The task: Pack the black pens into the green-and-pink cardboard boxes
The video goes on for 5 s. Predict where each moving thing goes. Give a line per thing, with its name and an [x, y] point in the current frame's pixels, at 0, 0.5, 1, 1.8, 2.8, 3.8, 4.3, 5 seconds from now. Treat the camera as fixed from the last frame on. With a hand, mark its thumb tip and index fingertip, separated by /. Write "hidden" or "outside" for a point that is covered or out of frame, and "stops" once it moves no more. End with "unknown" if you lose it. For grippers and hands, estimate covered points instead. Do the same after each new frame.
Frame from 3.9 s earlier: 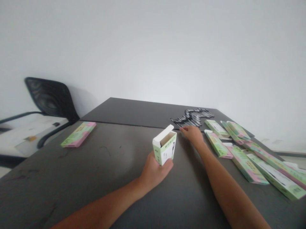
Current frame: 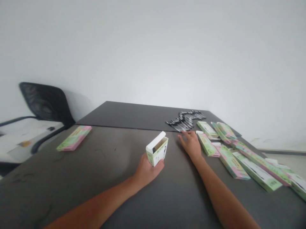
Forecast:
open green-and-pink cardboard box: [157, 149] [159, 149] [159, 147] [158, 146] [161, 149] [166, 151] [168, 153] [160, 147]
black pen: hidden [175, 129] [175, 130] [182, 127] [184, 139] [169, 136] hidden hidden
left hand: [162, 161]/[163, 154] [160, 160]/[162, 152] [161, 160]/[162, 152] [161, 160]/[163, 152] [165, 164]/[168, 157] [168, 169]/[169, 161] [168, 170]/[170, 160] [164, 162]/[166, 153]
right hand: [180, 135]/[181, 130] [174, 131]/[176, 127] [175, 131]/[177, 128] [182, 127]/[178, 129] [167, 145]/[169, 149] [166, 147]/[167, 145] [171, 150]/[177, 144] [178, 135]/[179, 129]

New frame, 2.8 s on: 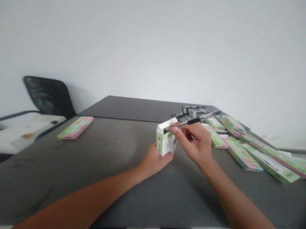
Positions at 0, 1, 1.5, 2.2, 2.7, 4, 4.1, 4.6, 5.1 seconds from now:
open green-and-pink cardboard box: [166, 138] [170, 139] [173, 141] [165, 136] [166, 135] [166, 136] [166, 137] [168, 140] [169, 139]
black pen: [192, 122] [175, 121] hidden hidden hidden hidden hidden hidden hidden
black pen: hidden hidden hidden [180, 121] [184, 124] [202, 111] [205, 109] [200, 114] [196, 119]
left hand: [170, 153]/[173, 146] [174, 158]/[174, 150] [173, 159]/[175, 149] [170, 151]/[171, 142] [169, 150]/[170, 141] [170, 153]/[173, 145] stops
right hand: [174, 128]/[176, 133] [172, 132]/[173, 131] [178, 132]/[185, 126] [182, 126]/[183, 121] [182, 125]/[183, 122] unknown

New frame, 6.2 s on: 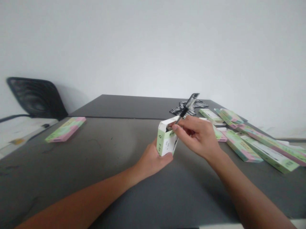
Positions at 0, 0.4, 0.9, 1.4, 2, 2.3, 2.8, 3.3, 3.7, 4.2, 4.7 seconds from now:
open green-and-pink cardboard box: [167, 137] [167, 137] [170, 138] [170, 142] [160, 130] [161, 131] [162, 130] [162, 130] [164, 136] stops
black pen: [183, 113] [173, 118] hidden hidden hidden hidden hidden hidden hidden hidden hidden
black pen: hidden hidden hidden hidden [179, 116] [180, 117] [180, 117] [198, 106] [205, 106] [197, 108] [179, 112]
left hand: [169, 154]/[171, 144] [170, 154]/[171, 147] [171, 155]/[173, 146] [171, 153]/[172, 144] [166, 144]/[166, 136] [166, 144]/[167, 136] [166, 145]/[166, 135] [167, 146]/[168, 136] [168, 150]/[171, 142] [169, 153]/[173, 145] [170, 153]/[173, 147]
right hand: [174, 127]/[171, 129] [172, 129]/[170, 126] [191, 126]/[183, 117] [206, 108]/[197, 104] [178, 118]/[181, 114] [178, 118]/[180, 116] [179, 117]/[181, 117] [199, 108]/[191, 112] [195, 114]/[194, 112] [187, 118]/[186, 115] [175, 124]/[175, 122]

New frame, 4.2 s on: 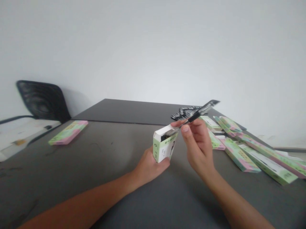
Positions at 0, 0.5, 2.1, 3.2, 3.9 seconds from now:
open green-and-pink cardboard box: [165, 144] [163, 143] [166, 144] [163, 162] [170, 153]
black pen: [192, 118] [176, 121] [178, 138] hidden hidden
left hand: [167, 160]/[171, 152] [168, 160]/[170, 154] [166, 157]/[167, 145] [171, 171]/[175, 155] [173, 168]/[177, 164]
right hand: [183, 128]/[182, 124] [173, 132]/[173, 130] unknown

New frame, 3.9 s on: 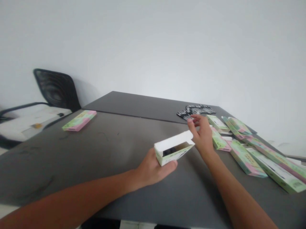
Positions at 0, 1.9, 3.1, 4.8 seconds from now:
open green-and-pink cardboard box: [174, 149] [172, 142] [169, 145] hidden
black pen: hidden [188, 110] [190, 126] hidden
left hand: [177, 163]/[181, 159] [173, 158]/[178, 153] [174, 160]/[179, 154] unknown
right hand: [190, 122]/[190, 117] [190, 112]/[186, 114] [182, 135]/[182, 131] [193, 147]/[214, 126]

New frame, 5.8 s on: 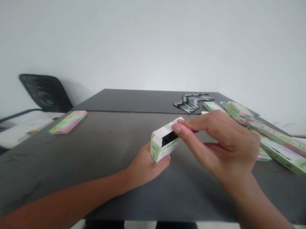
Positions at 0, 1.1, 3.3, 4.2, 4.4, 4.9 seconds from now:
open green-and-pink cardboard box: [166, 141] [168, 142] [172, 143] [172, 160] [169, 156] [163, 150]
left hand: [168, 156]/[172, 147] [168, 165]/[176, 150] [168, 164]/[170, 144] [182, 173]/[184, 151] [182, 168]/[182, 147] [175, 154]/[175, 139]
right hand: [176, 129]/[178, 131] [180, 122]/[180, 116] [204, 104]/[195, 105] [188, 113]/[190, 111] [185, 117]/[188, 112] [180, 108]/[183, 103]

